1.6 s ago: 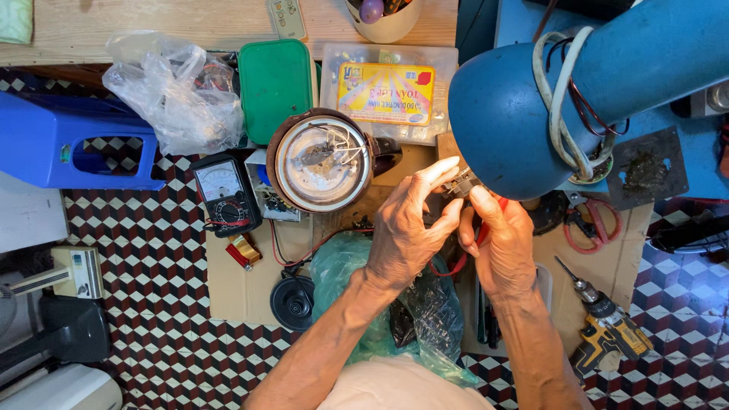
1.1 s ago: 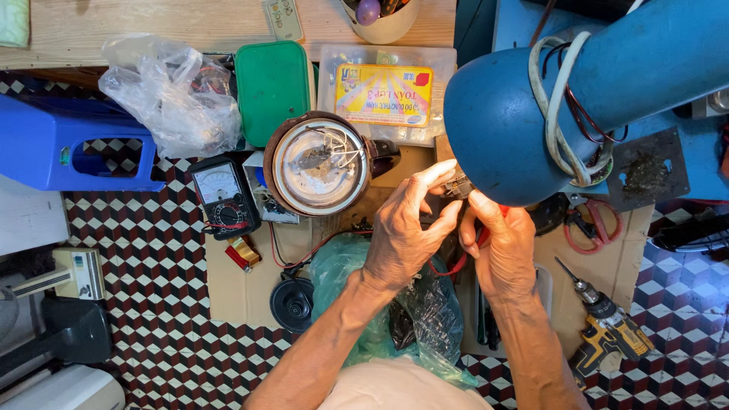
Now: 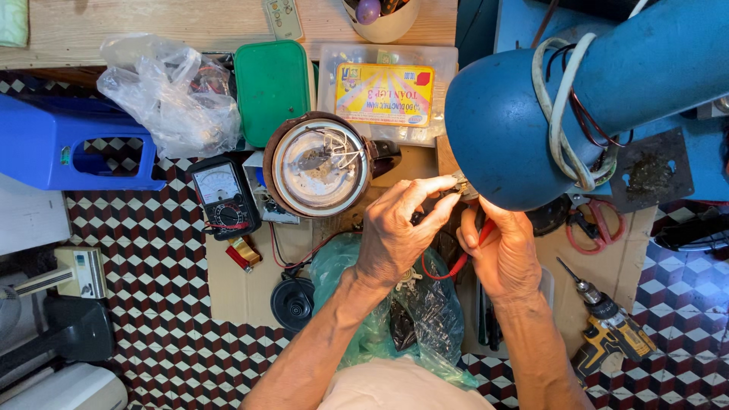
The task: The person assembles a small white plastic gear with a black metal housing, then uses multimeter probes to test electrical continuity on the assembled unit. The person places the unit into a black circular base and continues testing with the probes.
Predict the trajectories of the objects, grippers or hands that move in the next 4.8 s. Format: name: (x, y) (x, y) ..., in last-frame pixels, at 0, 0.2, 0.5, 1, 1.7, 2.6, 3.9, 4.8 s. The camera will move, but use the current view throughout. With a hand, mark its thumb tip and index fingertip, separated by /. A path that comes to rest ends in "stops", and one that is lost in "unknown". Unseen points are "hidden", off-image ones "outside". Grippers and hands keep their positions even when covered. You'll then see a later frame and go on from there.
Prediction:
red multimeter probe: (485, 232) (486, 233) (489, 236) (498, 227) (503, 219) (503, 220) (503, 222) (523, 221)
left hand: (453, 201)/(449, 178) (454, 203)/(451, 178) (452, 199)/(448, 174) (447, 196)/(446, 171) (463, 203)/(456, 167) (462, 201)/(454, 169) (465, 207)/(459, 177) (456, 210)/(466, 182)
right hand: (489, 196)/(478, 192) (490, 195)/(479, 191) (485, 197)/(478, 193) (478, 198)/(481, 188) (475, 198)/(484, 185) (474, 200)/(483, 187) (481, 207)/(485, 193) (477, 218)/(489, 184)

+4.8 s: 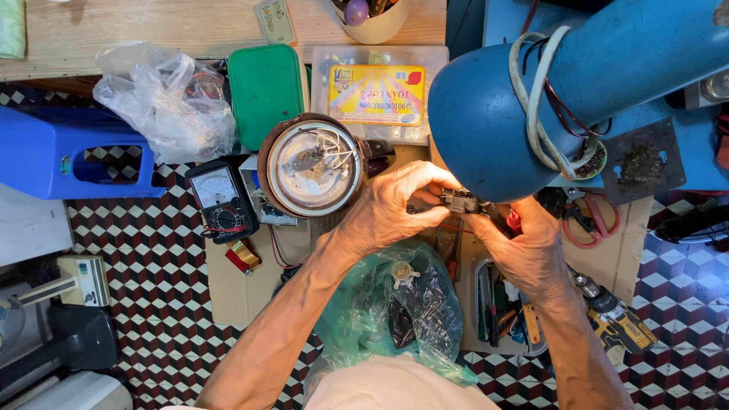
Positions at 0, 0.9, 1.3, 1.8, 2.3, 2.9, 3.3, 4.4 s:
small black and metal kettle thermostat coupler: (458, 202) (459, 199) (457, 199) (456, 198) (453, 197) (453, 187) stops
red multimeter probe: (514, 220) (508, 219) (505, 218) (502, 215) (500, 214) (503, 209) (507, 210) (499, 213)
left hand: (447, 211)/(456, 183) (446, 204)/(454, 173) (445, 204)/(454, 175) (445, 203)/(455, 180) (444, 201)/(451, 180) (451, 191)/(462, 160) (455, 191)/(462, 158) (446, 196)/(451, 169)
right hand: (469, 218)/(480, 185) (462, 214)/(475, 185) (462, 213)/(472, 186) (461, 211)/(472, 185) (458, 211)/(470, 181) (460, 200)/(471, 180) (463, 197)/(479, 181) (456, 204)/(470, 185)

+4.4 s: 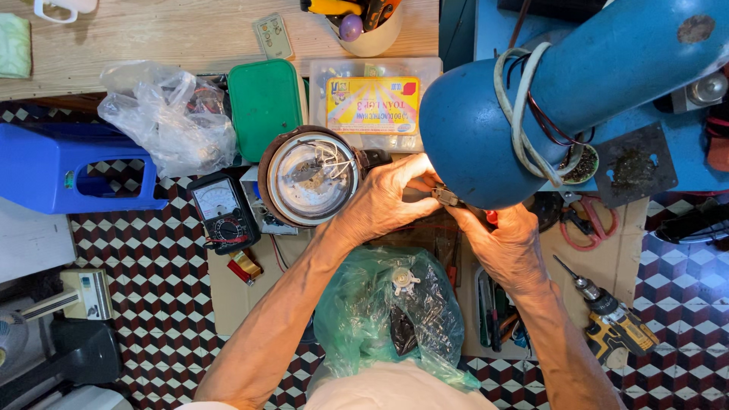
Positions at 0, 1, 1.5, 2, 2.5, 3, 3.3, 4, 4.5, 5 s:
small black and metal kettle thermostat coupler: (444, 196) (445, 196) (447, 206) (445, 212) (441, 213) (428, 222) (400, 237) (331, 285) (320, 313) (317, 316)
red multimeter probe: (492, 216) (492, 216) (486, 226) (484, 230) (480, 233) (477, 238) (445, 250) (380, 305) (369, 339) hidden
black multimeter probe: hidden hidden (474, 220) (472, 225) (466, 229) (459, 217) (415, 225) (353, 290) (342, 318) (327, 326)
left hand: (440, 201)/(444, 175) (442, 200)/(447, 172) (434, 212)/(432, 190) (431, 217)/(434, 192) (425, 218)/(424, 193) (427, 232)/(417, 212) (395, 249)/(390, 227) (330, 293)/(336, 267) (304, 301)/(325, 289) (311, 302)/(322, 292)
right hand: (451, 208)/(463, 190) (451, 208)/(465, 187) (451, 214)/(469, 192) (449, 219)/(466, 191) (441, 228)/(466, 186) (442, 231)/(450, 203) (421, 247)/(413, 224) (360, 303)/(351, 279) (346, 332)/(341, 306) (335, 338)/(330, 316)

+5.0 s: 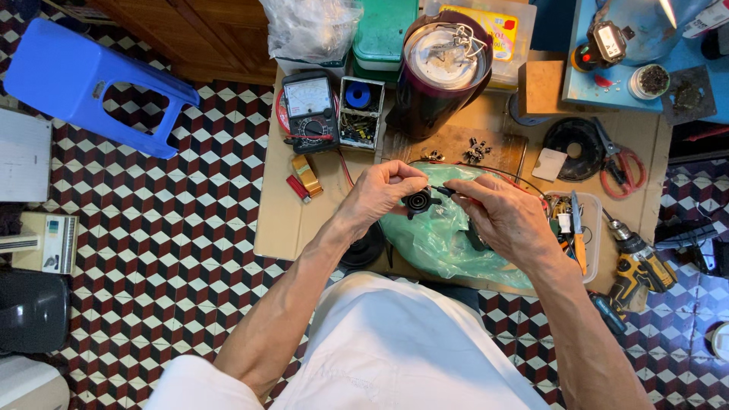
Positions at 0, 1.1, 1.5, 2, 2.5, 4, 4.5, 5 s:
small black and metal kettle thermostat coupler: (418, 202) (420, 191) (409, 185) (414, 187) (423, 198) (423, 202) (421, 207) (415, 229)
red multimeter probe: hidden (531, 225) (533, 221) (538, 216) (542, 218) (506, 236) (503, 232) (525, 231)
black multimeter probe: (448, 192) (441, 187) (441, 187) (444, 188) (445, 190) (462, 171) (461, 179) (512, 211)
left hand: (421, 180)/(423, 180) (417, 188)/(419, 172) (425, 191)/(425, 173) (430, 191)/(433, 177) (436, 200)/(445, 182) (429, 186)/(428, 178) (428, 193)/(429, 186) (420, 216)/(412, 201)
right hand: (457, 202)/(451, 183) (446, 194)/(445, 183) (445, 195)/(448, 185) (449, 199)/(453, 190) (451, 202)/(456, 193) (437, 208)/(435, 197) (433, 212)/(434, 201) (530, 192)/(514, 209)

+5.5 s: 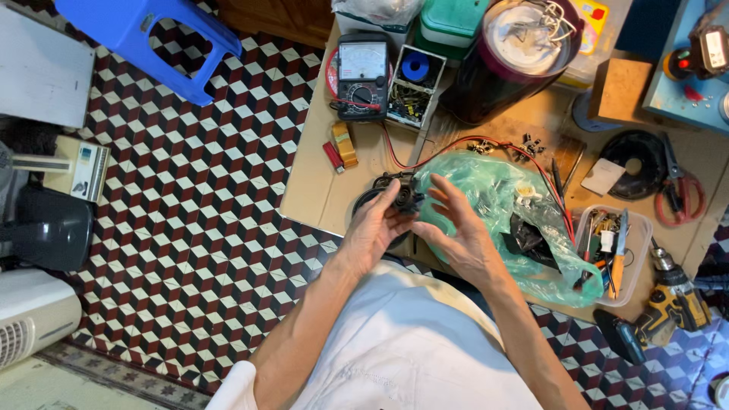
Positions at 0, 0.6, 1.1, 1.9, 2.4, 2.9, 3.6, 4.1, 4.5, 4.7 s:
small black and metal kettle thermostat coupler: (406, 196) (466, 225) (468, 234) (480, 236) (675, 251) (635, 193) (607, 184) (601, 177) (595, 182) (603, 183)
round black kettle base with power cord: (374, 216) (381, 218) (389, 227) (377, 225) (590, 201) (603, 185) (611, 166) (583, 179) (579, 179) (577, 177)
left hand: (390, 186)/(406, 193) (379, 217)/(347, 204) (378, 223)/(359, 211) (366, 208)/(366, 205) (550, 190)/(556, 175) (575, 191)/(568, 171) (585, 196)/(591, 153) (552, 183)/(552, 175) stops
right hand: (420, 229)/(436, 179) (475, 224)/(473, 205) (479, 232)/(477, 230) (498, 234)/(483, 235) (682, 271)/(702, 242) (620, 212)/(663, 180) (597, 212)/(628, 178) (584, 197)/(624, 166) (578, 195)/(616, 171) (586, 196)/(617, 178)

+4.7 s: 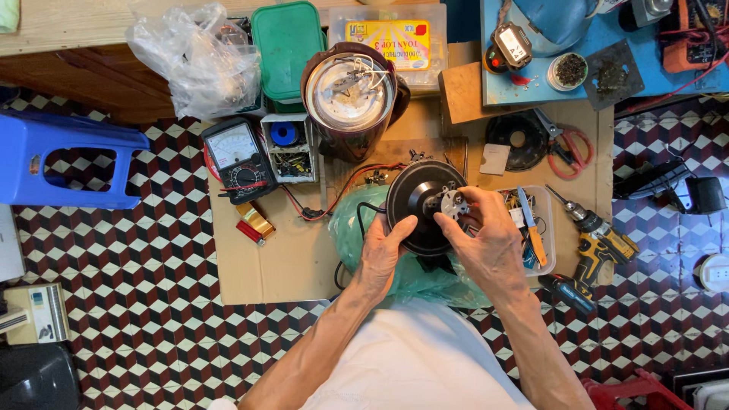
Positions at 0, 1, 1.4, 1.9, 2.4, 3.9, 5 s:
small black and metal kettle thermostat coupler: (451, 204) (439, 213) (426, 210) (424, 215) (419, 217) (273, 284) outside
round black kettle base with power cord: (427, 207) (426, 213) (419, 215) (417, 218) (412, 217) (277, 275) outside
left hand: (411, 219)/(413, 202) (408, 222)/(409, 207) (394, 223)/(401, 210) (392, 225)/(398, 212) (388, 229)/(392, 215) (259, 296)/(252, 263) outside/(215, 389)
right hand: (441, 221)/(461, 194) (425, 230)/(449, 199) (421, 238)/(444, 199) (415, 238)/(439, 201) (411, 237)/(432, 207) (325, 282)/(321, 255) (304, 280)/(297, 284)

